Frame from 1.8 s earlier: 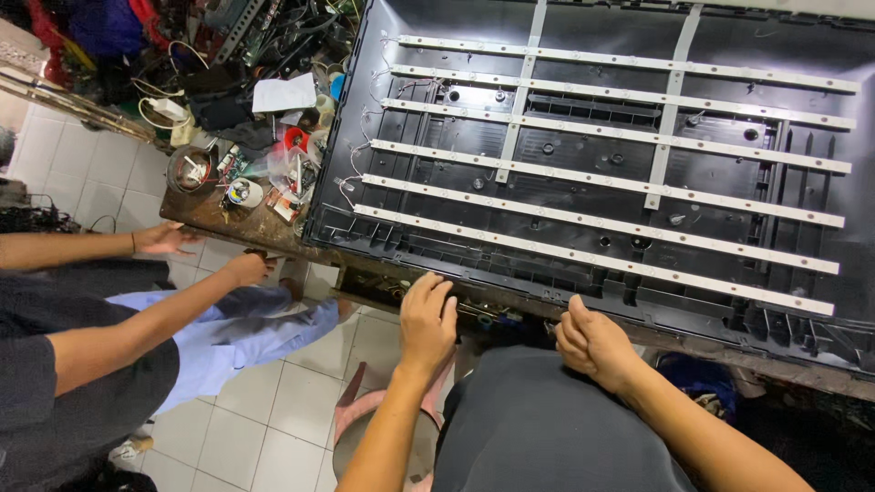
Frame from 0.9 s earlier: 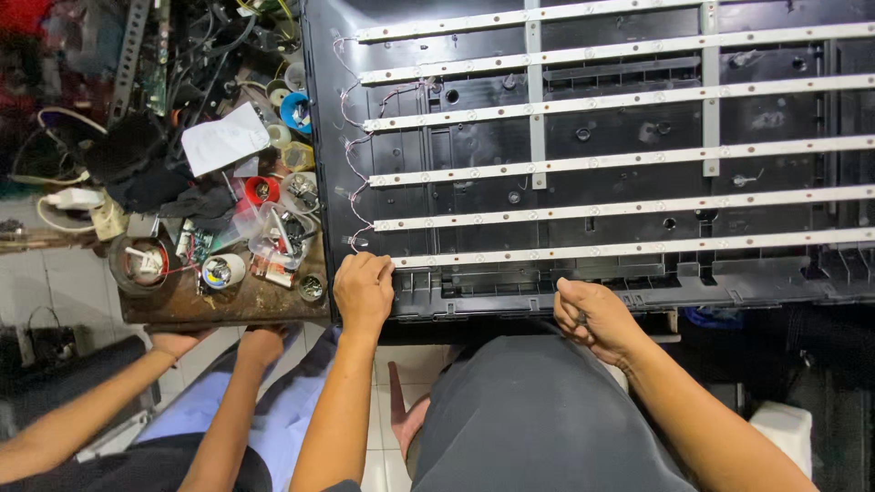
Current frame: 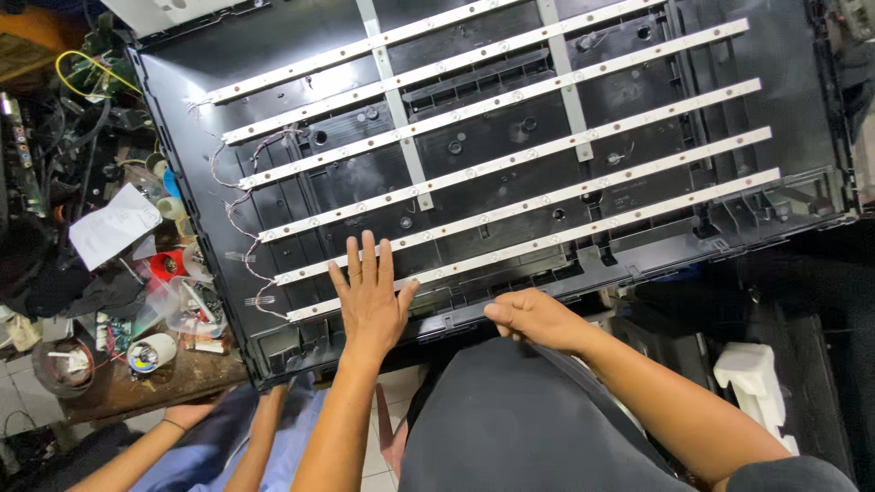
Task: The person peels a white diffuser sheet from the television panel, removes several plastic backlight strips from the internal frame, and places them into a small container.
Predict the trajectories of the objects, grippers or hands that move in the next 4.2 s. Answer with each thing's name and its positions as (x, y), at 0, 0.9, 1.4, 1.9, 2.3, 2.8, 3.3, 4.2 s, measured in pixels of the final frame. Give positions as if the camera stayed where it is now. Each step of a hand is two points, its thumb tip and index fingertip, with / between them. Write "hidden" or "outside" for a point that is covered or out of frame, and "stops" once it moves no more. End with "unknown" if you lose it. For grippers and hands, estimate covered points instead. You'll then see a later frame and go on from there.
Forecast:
left hand: (406, 284)/(377, 248) (515, 262)/(502, 216) (527, 258)/(516, 223) (563, 243)/(553, 243) (552, 206)/(545, 201) (549, 204)/(542, 206) (550, 206)/(543, 201) (539, 158)/(536, 156)
right hand: (484, 311)/(502, 340) (652, 236)/(640, 235) (617, 233)/(610, 228) (615, 223)/(612, 225) (603, 192)/(597, 190) (632, 174)/(622, 174) (585, 142)/(581, 137) (649, 138)/(654, 140)

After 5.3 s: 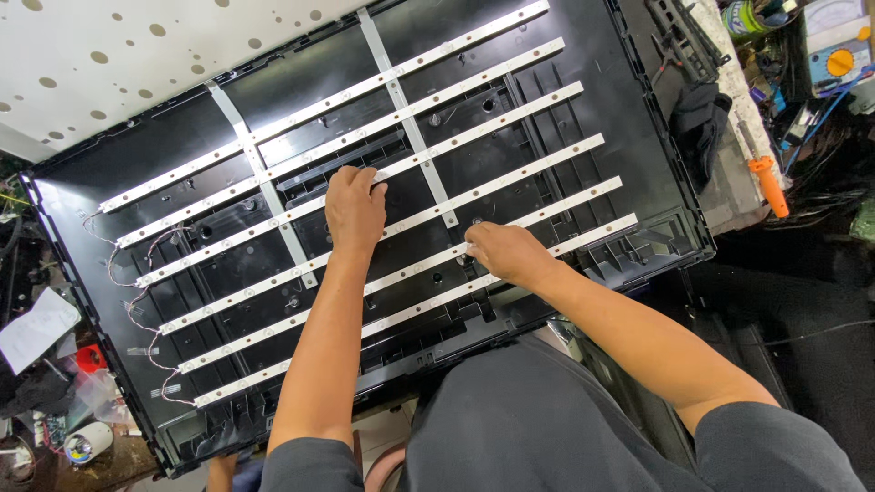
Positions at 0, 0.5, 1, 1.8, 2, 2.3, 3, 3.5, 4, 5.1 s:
left hand: (383, 190)/(377, 184) (417, 215)/(412, 222) (457, 293)/(460, 266) (452, 288)/(459, 268) (454, 289)/(458, 270) (455, 284)/(455, 271) (453, 290)/(451, 275) (454, 290)/(452, 276) (452, 289)/(451, 277) (473, 249)/(469, 250)
right hand: (472, 256)/(472, 246) (472, 256)/(475, 253) (479, 257)/(476, 250) (477, 275)/(468, 267) (476, 276)/(467, 268) (473, 274)/(469, 270) (597, 149)/(603, 179) (499, 170)/(528, 182) (429, 191)/(456, 176) (469, 213)/(476, 213)

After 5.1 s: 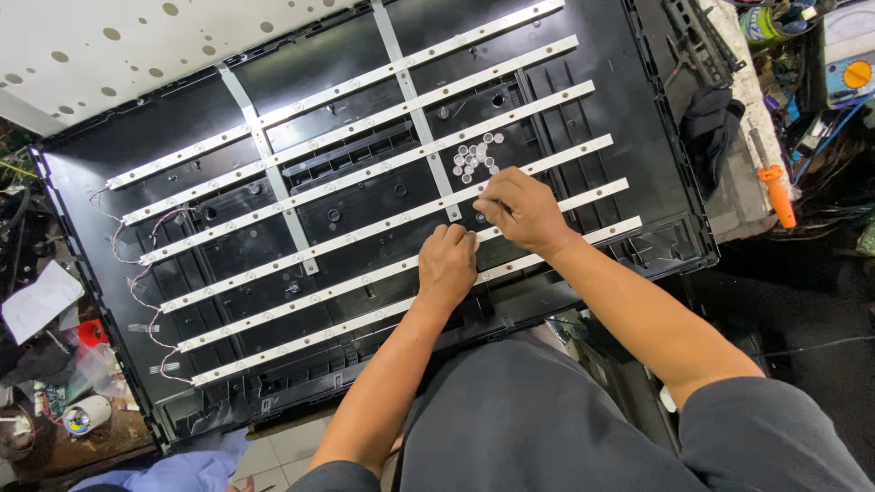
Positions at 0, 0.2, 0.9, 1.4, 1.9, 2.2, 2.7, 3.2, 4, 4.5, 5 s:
small round clear plastic lens: hidden hidden hidden hidden (331, 284) (340, 277) (342, 269) (361, 264) (388, 257) (393, 258) (395, 264)
left hand: (477, 244)/(473, 245) (474, 246)/(470, 243) (353, 240)/(350, 244) (341, 238)/(342, 240) (326, 280)/(327, 274) (335, 279)/(337, 273) (339, 271)/(341, 266) (326, 262)/(326, 259) (335, 247)/(335, 246) stops
right hand: (475, 207)/(482, 208) (480, 235)/(483, 237) (422, 244)/(423, 242) (367, 230)/(368, 226) (363, 257)/(366, 254) (363, 254)/(364, 252) (337, 275)/(335, 264) (364, 271)/(359, 266) (392, 262)/(382, 259) (396, 264)/(386, 260) (399, 270)/(388, 265)

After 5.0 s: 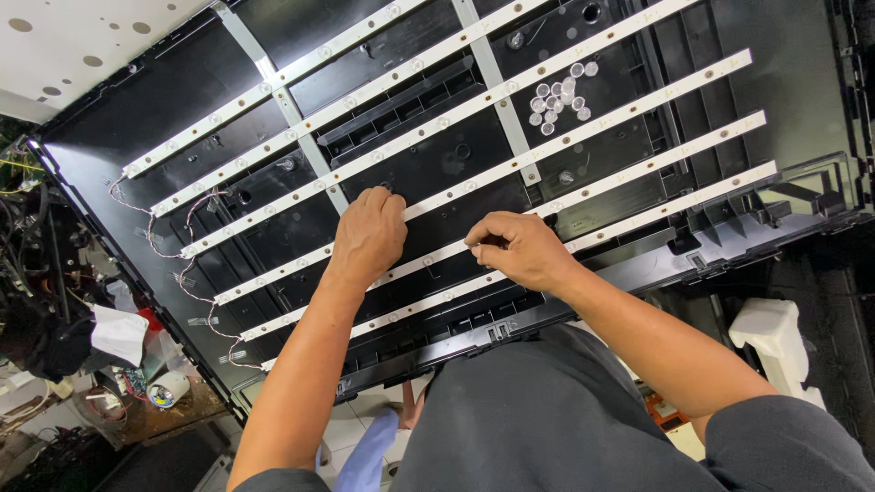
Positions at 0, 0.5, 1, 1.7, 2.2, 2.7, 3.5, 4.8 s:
left hand: (397, 218)/(395, 218) (400, 217)/(396, 221) (397, 217)/(396, 222) (416, 267)/(414, 275) (395, 231)/(397, 232) (399, 227)/(399, 228) stops
right hand: (479, 254)/(466, 249) (479, 258)/(468, 253) (476, 255)/(464, 249) (419, 214)/(422, 211) (416, 215)/(416, 213) (415, 210)/(416, 212) (410, 205)/(415, 207) (489, 278)/(492, 279)

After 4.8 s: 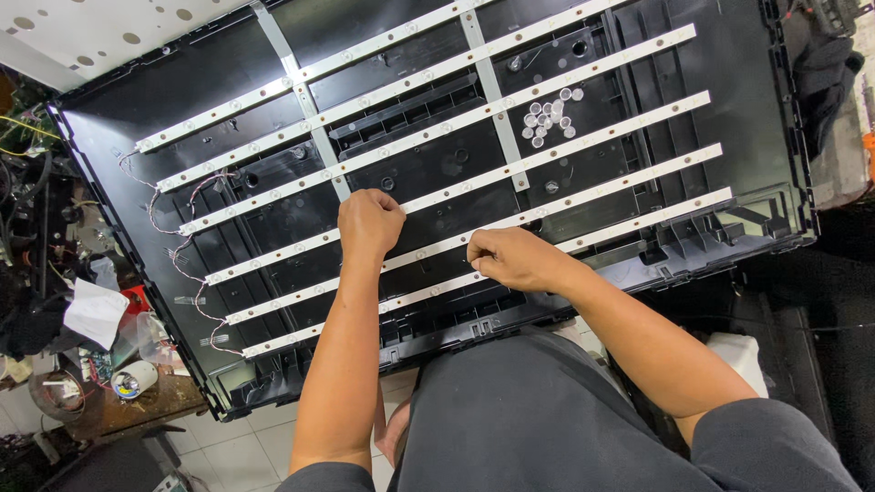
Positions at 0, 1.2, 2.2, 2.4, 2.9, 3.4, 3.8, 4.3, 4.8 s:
left hand: (399, 217)/(399, 220) (395, 217)/(398, 221) (399, 211)/(399, 213) (400, 212)/(398, 213) (390, 205)/(386, 211) (433, 320)/(436, 332) (472, 320)/(477, 304) (423, 247)/(413, 228) (451, 258)/(437, 243)
right hand: (478, 271)/(480, 272) (471, 269)/(474, 273) (474, 272)/(475, 273) (474, 273)/(476, 273) (470, 277)/(471, 279) (451, 249)/(463, 261) (447, 230)/(440, 233) (460, 250)/(455, 247) (438, 252)/(445, 247)

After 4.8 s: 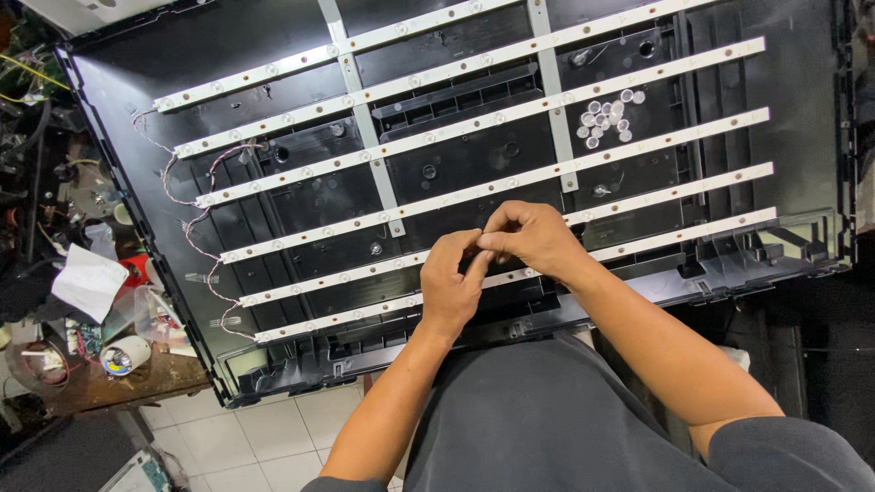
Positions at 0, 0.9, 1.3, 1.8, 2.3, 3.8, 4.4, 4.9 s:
left hand: (496, 254)/(483, 237) (457, 215)/(452, 214) (445, 209)/(441, 205) (445, 209)/(440, 204) (443, 211)/(443, 205) (447, 210)/(441, 207) stops
right hand: (481, 246)/(488, 241) (479, 216)/(482, 231) (480, 213)/(479, 213) (461, 210)/(456, 199) stops

